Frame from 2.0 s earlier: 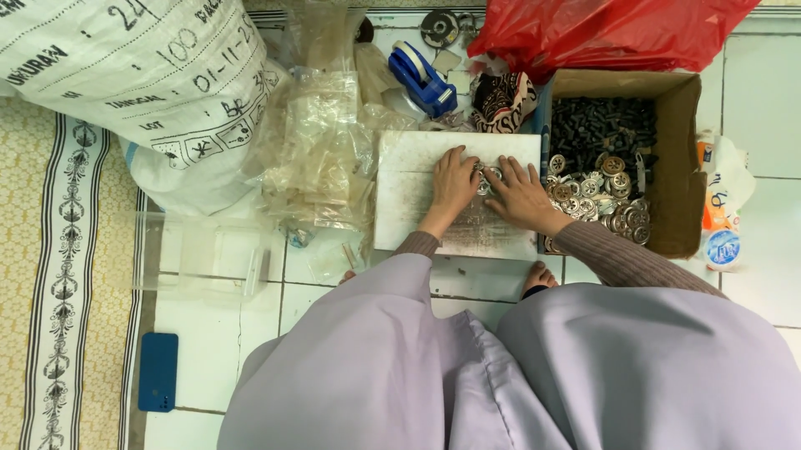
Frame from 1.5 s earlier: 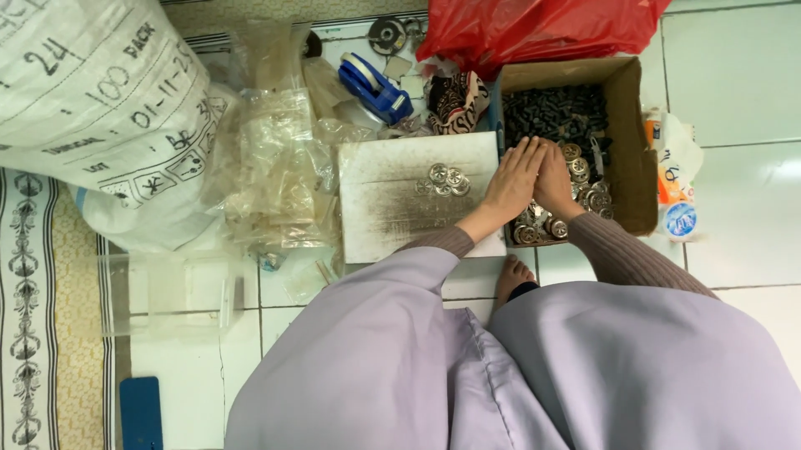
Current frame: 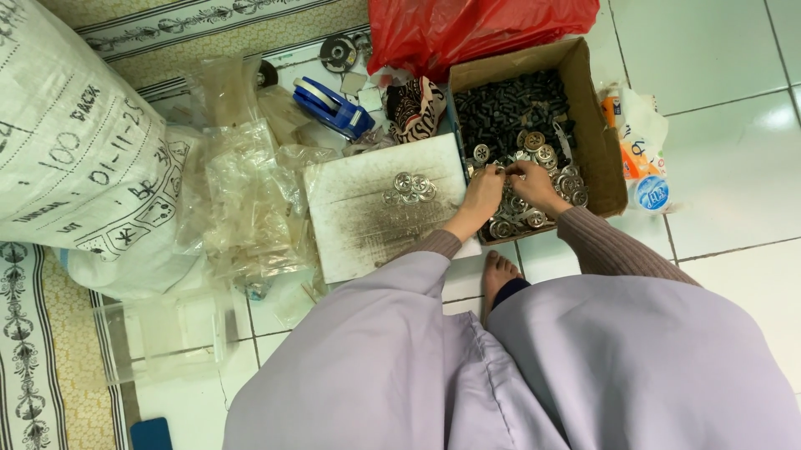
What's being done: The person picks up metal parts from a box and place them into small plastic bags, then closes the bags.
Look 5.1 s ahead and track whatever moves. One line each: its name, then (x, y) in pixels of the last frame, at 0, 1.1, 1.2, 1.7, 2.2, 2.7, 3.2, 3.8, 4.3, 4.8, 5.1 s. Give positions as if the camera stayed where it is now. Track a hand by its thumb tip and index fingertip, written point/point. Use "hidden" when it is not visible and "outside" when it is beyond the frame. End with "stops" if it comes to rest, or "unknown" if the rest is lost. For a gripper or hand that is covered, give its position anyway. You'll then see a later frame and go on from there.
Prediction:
round silver metal disc: (503, 170) (397, 182) (395, 184) hidden hidden hidden hidden hidden hidden hidden hidden
round silver metal disc: hidden hidden hidden hidden hidden (504, 175) (506, 165) (442, 156) (406, 185) (412, 178) (412, 178)
left hand: (500, 181)/(501, 179) (391, 187)/(395, 183) (387, 190)/(392, 186) (440, 169)/(441, 144) (494, 188)/(497, 165) (487, 188)/(488, 190) (496, 179)/(502, 158) (442, 157)/(441, 151) (410, 194)/(397, 169) (420, 185)/(405, 157) (482, 170)/(485, 135)
right hand: (510, 177)/(503, 169) (408, 189)/(394, 184) (407, 200)/(389, 187) (441, 163)/(440, 143) (484, 206)/(488, 169) (494, 185)/(503, 173) (505, 162)/(497, 150) (443, 161)/(438, 152) (419, 190)/(405, 183) (426, 184)/(416, 158) (485, 140)/(496, 122)

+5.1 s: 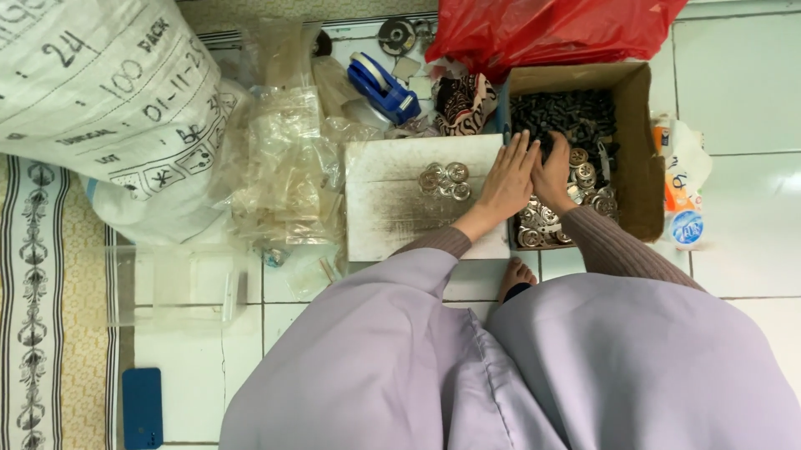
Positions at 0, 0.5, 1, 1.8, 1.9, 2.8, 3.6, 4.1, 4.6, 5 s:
round silver metal disc: hidden hidden (541, 192) (500, 143) (484, 150) (447, 182) (462, 187) stops
round silver metal disc: hidden hidden hidden hidden hidden hidden hidden hidden (544, 175) (533, 153)
left hand: (528, 176)/(540, 141) (514, 206)/(512, 207) (526, 192)/(527, 194) (495, 137)/(492, 137) (480, 144)/(479, 141) (443, 171)/(441, 151) (539, 184)/(552, 152) (516, 196)/(517, 194) (541, 169)/(548, 163) (504, 139)/(507, 127)
right hand: (537, 146)/(551, 130) (527, 218)/(523, 186) (533, 201)/(533, 194) (507, 140)/(508, 133) (491, 148)/(491, 139) (447, 194)/(441, 166) (524, 192)/(537, 160) (528, 211)/(533, 188) (543, 170)/(542, 166) (542, 147)/(537, 143)

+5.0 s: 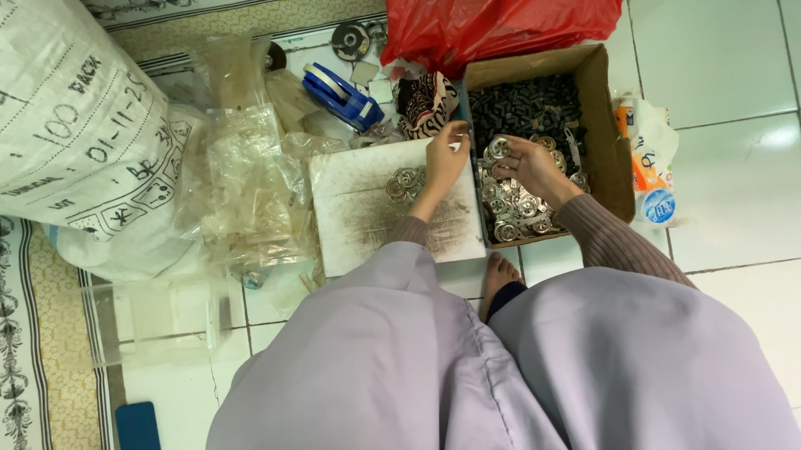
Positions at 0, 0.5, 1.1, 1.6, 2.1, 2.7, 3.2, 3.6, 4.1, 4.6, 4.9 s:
small clear plastic bag: hidden hidden hidden hidden hidden hidden hidden (251, 178) (257, 152) (337, 85) (350, 144)
round silver metal disc: (499, 148) (420, 173) (406, 172) stops
left hand: (468, 138)/(469, 125) (412, 170)/(407, 146) (420, 189)/(407, 162) (420, 189)/(409, 158) (424, 186)/(411, 159) (285, 200)/(250, 184) (284, 217)/(263, 208) (273, 212)/(272, 209) (317, 195)/(317, 183) (340, 189)/(334, 172) (288, 143)/(297, 120)
right hand: (505, 143)/(503, 137) (424, 177)/(416, 169) (436, 199)/(425, 165) (432, 192)/(421, 164) (428, 199)/(418, 166) (331, 207)/(318, 183) (285, 224)/(272, 191) (274, 204)/(269, 167) (281, 155)/(269, 143) (342, 111)/(330, 102) (355, 153)/(340, 156)

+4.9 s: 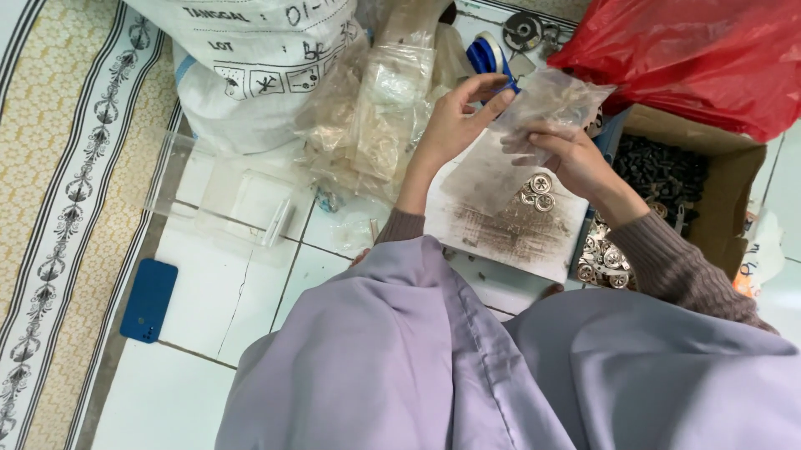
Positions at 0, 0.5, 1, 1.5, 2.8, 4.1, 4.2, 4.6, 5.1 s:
small clear plastic bag: (532, 125) (549, 118) (550, 115) (585, 128) (507, 70) (542, 113) (539, 112) (472, 84) (519, 157)
left hand: (509, 95)/(509, 80) (535, 106)/(537, 101) (544, 107)/(535, 93) (565, 130)/(551, 132) (460, 66)/(436, 66) (531, 95)/(533, 83) (525, 96)/(528, 81) (462, 62)/(466, 53) (526, 122)/(525, 120)
right hand: (532, 135)/(514, 131) (588, 114)/(585, 108) (559, 134)/(553, 129) (638, 85)/(619, 88) (589, 112)/(599, 93) (563, 111)/(568, 90) (562, 102)/(572, 83) (516, 189)/(518, 160) (520, 193)/(519, 178)

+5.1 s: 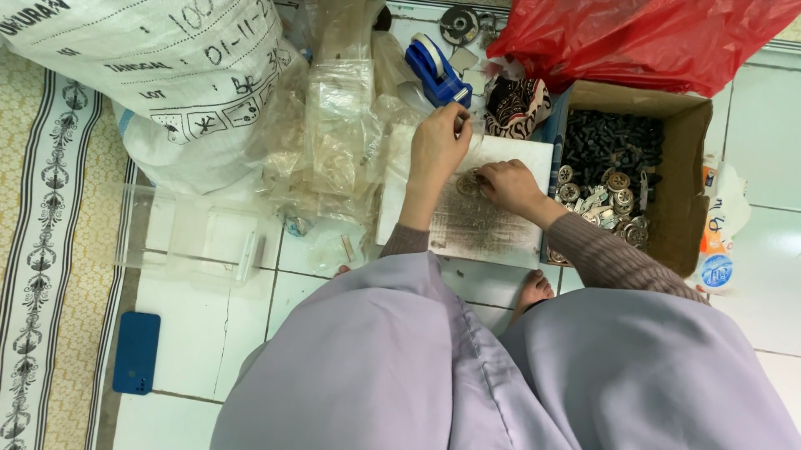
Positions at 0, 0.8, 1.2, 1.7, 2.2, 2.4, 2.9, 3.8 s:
small clear plastic bag: (468, 156) (467, 154) (459, 150) (441, 159) (452, 163) (454, 164) (449, 154) (410, 151)
round silver metal disc: (477, 179) (472, 157) hidden hidden hidden hidden hidden (385, 177)
round bronze-tinted metal disc: (467, 185) (467, 185) (467, 185) (476, 182) (493, 153) (501, 152) (450, 154) hidden
left hand: (468, 121)/(467, 119) (464, 132)/(459, 123) (449, 130)/(450, 129) (436, 128)/(439, 128) (437, 134)/(440, 135) (438, 132)/(439, 134) (442, 127)/(447, 129) (459, 133)/(462, 133)
right hand: (484, 187)/(481, 172) (484, 148)/(482, 134) (469, 131)/(468, 122) (491, 196)/(476, 178) (500, 149)/(496, 144) (504, 145)/(498, 143) (463, 147)/(457, 144) (474, 200)/(468, 192)

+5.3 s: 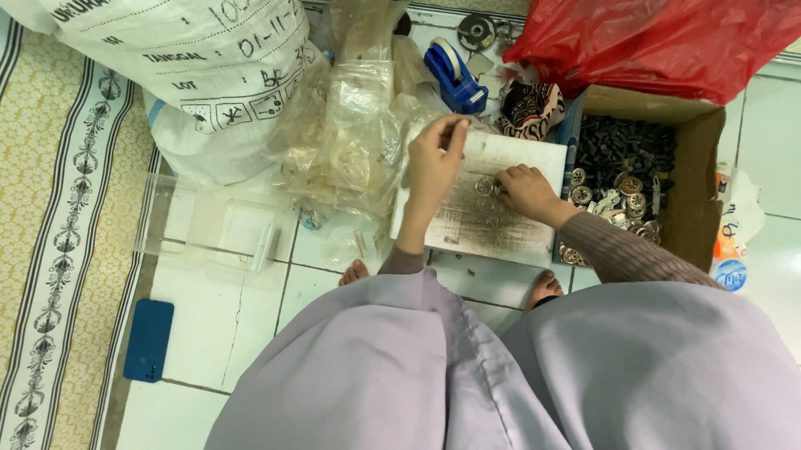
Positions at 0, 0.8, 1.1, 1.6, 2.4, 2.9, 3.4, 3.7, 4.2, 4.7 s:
small clear plastic bag: (428, 148) (446, 158) (444, 156) (457, 142) (424, 129) (443, 169) (440, 160) (439, 156) (406, 129) (452, 169)
round silver metal disc: (499, 188) (486, 147) (477, 143) (457, 145) hidden hidden hidden hidden hidden hidden
round silver metal disc: hidden (505, 188) (505, 188) (505, 188) (505, 188) (502, 192) (518, 126) (470, 152) hidden hidden
left hand: (465, 123)/(469, 123) (477, 131)/(480, 132) (466, 127)/(470, 127) (448, 115)/(456, 115) (424, 112)/(429, 111) (497, 145)/(496, 141) (473, 134)/(473, 133) (465, 129)/(469, 129) (391, 109)/(400, 108) (500, 150)/(502, 150)
right hand: (503, 197)/(500, 179) (493, 131)/(494, 130) (488, 141)/(489, 128) (478, 138)/(472, 138) (502, 188)/(497, 167) (508, 205)/(507, 183) (521, 127)/(525, 112) (479, 155)/(476, 154) (512, 178)/(511, 160) (525, 199)/(527, 186)

